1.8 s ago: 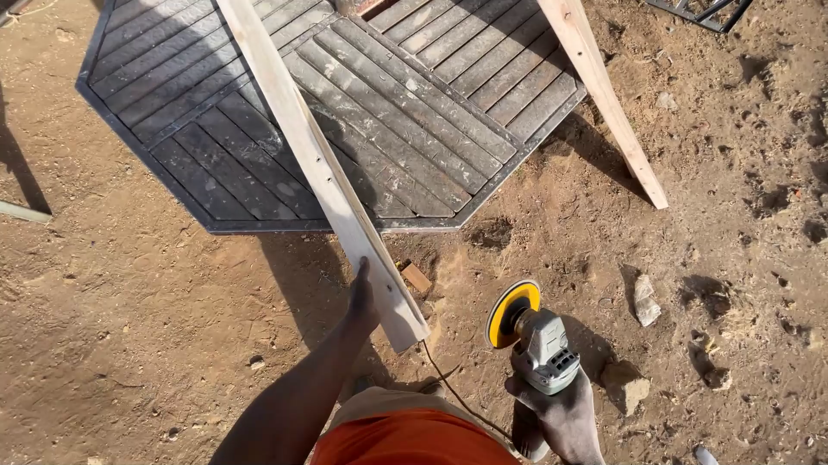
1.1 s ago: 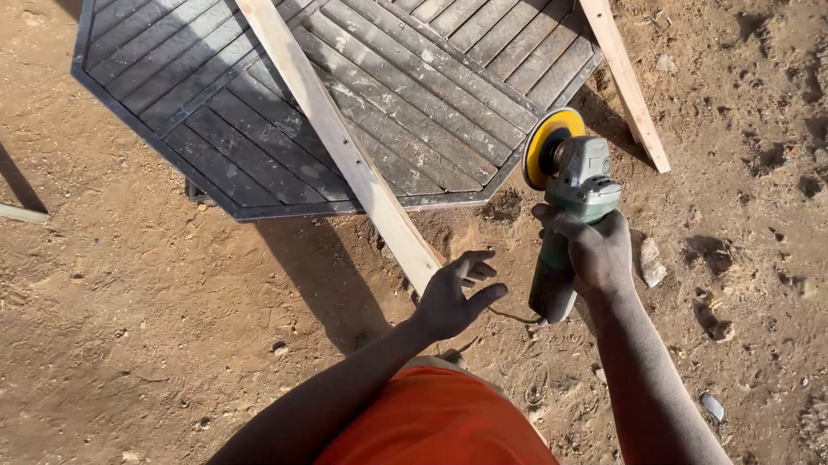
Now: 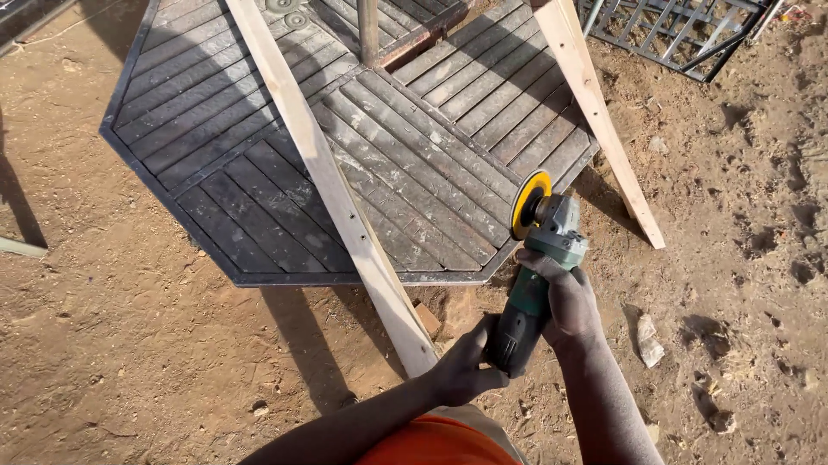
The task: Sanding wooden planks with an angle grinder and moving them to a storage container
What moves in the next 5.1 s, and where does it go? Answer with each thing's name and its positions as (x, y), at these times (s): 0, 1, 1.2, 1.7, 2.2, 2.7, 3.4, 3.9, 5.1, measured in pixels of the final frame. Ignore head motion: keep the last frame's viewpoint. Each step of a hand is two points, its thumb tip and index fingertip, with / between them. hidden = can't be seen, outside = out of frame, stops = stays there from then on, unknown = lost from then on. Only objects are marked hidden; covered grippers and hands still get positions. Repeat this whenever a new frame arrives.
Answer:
green angle grinder with yellow sanding disc: (540, 269) (523, 224) (513, 257) (508, 290) (547, 259) (555, 246) (539, 254) (539, 256) (570, 273)
left hand: (509, 379)/(518, 333) (545, 281)/(532, 273) (544, 312)/(530, 303) (536, 339)/(522, 328) (585, 306)/(562, 299) (597, 290)/(572, 285) (583, 298)/(559, 288) (579, 301)/(558, 293) (602, 329)/(582, 314)
right hand: (525, 265)/(523, 253) (505, 223)/(504, 222) (492, 255)/(491, 253) (491, 293)/(491, 288) (530, 263)/(528, 257) (540, 251)/(535, 245) (527, 260)/(522, 249) (523, 263)/(520, 254) (557, 277)/(551, 267)

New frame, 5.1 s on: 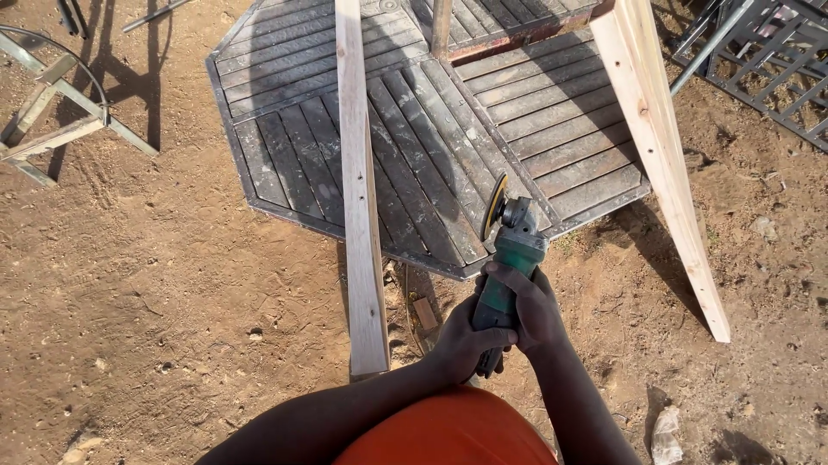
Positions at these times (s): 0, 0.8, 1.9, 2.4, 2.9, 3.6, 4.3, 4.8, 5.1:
green angle grinder with yellow sanding disc: (507, 271) (498, 273) (505, 259) (491, 247) (474, 209) stops
left hand: (515, 336)/(509, 319) (509, 337)/(503, 323) (517, 318)/(506, 299) (499, 306)/(473, 293) (487, 247)/(460, 235) (491, 234)/(459, 221) (429, 254)/(419, 257) (269, 275)/(274, 272) (221, 259)/(228, 254)
right hand: (489, 269)/(492, 261) (477, 273)/(482, 266) (489, 255)/(488, 250) (487, 271)/(483, 267) (529, 288)/(527, 288) (520, 272)/(517, 275) (427, 275)/(424, 272) (290, 289)/(300, 278) (239, 267)/(255, 260)

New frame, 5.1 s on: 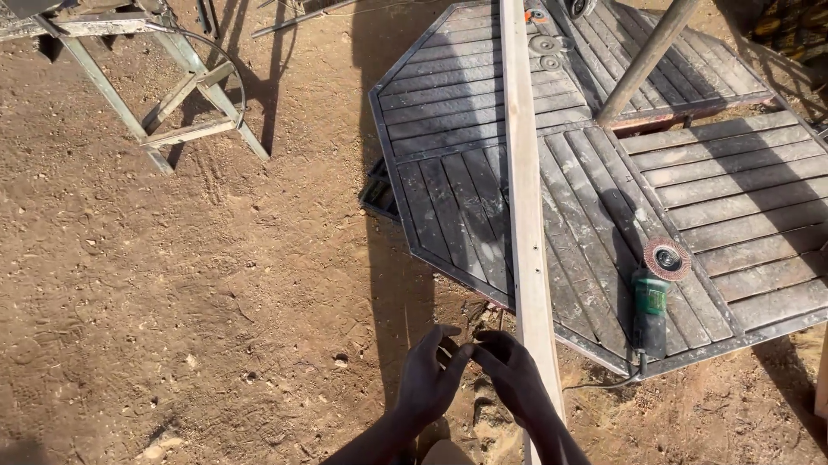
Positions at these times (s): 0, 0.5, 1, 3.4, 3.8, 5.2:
pale tapered wooden plank: (524, 194) (524, 194) (524, 194) (421, 149) (406, 192) (619, 385)
left hand: (470, 345)/(460, 333) (453, 279)/(447, 274) (456, 163)/(446, 171) (443, 139)/(423, 163) (427, 191)/(409, 216) (670, 410)/(624, 411)
right hand: (470, 349)/(470, 336) (456, 290)/(458, 285) (458, 167)/(467, 175) unknown

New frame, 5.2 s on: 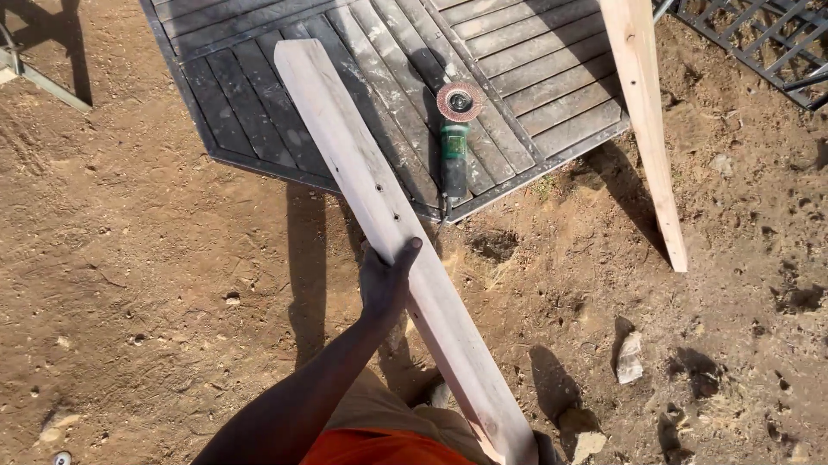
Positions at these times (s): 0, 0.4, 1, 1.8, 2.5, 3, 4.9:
pale tapered wooden plank: (395, 232) (444, 213) (489, 149) (519, 109) (547, 91) (540, 81) (568, 77)
left hand: (418, 237)/(397, 253) (533, 209)/(500, 219) (651, 100)/(614, 91) outside outside outside/(677, 5) (732, 172)/(715, 182)

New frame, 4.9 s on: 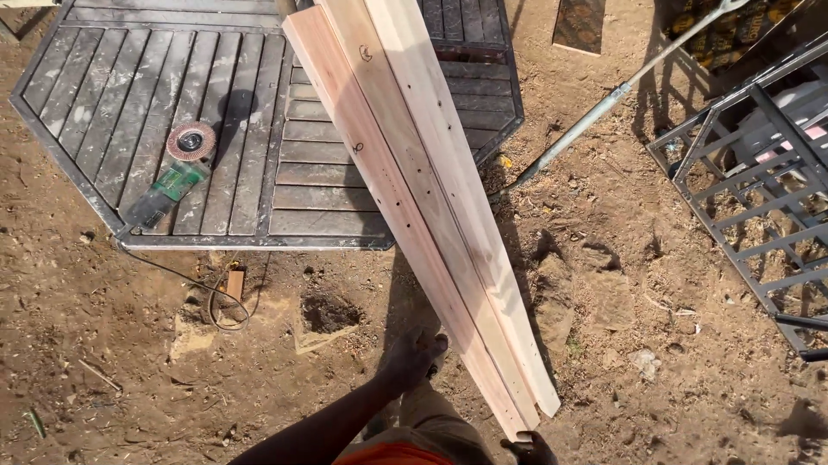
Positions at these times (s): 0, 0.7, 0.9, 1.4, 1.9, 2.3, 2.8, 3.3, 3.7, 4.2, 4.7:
left hand: (446, 344)/(433, 347) outside/(531, 454) outside outside (765, 422)/(752, 418) outside outside/(825, 161) (744, 76)/(733, 80) outside outside outside
right hand: (498, 439)/(518, 434) outside outside outside outside outside outside (818, 67)/(806, 73) (754, 20)/(746, 27) outside outside

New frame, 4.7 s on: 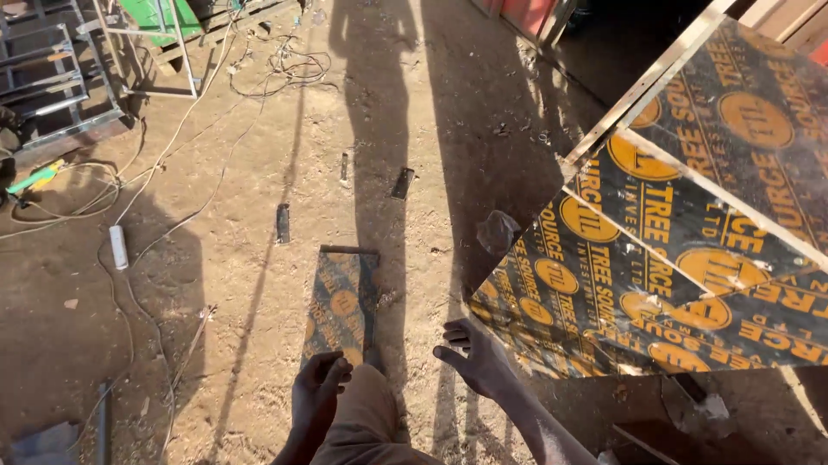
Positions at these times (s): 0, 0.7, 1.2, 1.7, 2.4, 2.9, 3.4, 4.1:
reddish tapered wooden plank: (718, 10) (718, 10) (718, 10) (718, 10) (718, 10) (718, 10) outside outside
left hand: (343, 360)/(344, 355) (413, 78)/(414, 85) (501, 31)/(502, 36) outside/(549, 2) outside outside outside outside
right hand: (435, 352)/(444, 328) (453, 82)/(464, 91) (541, 23)/(549, 30) outside/(600, 7) outside outside outside outside

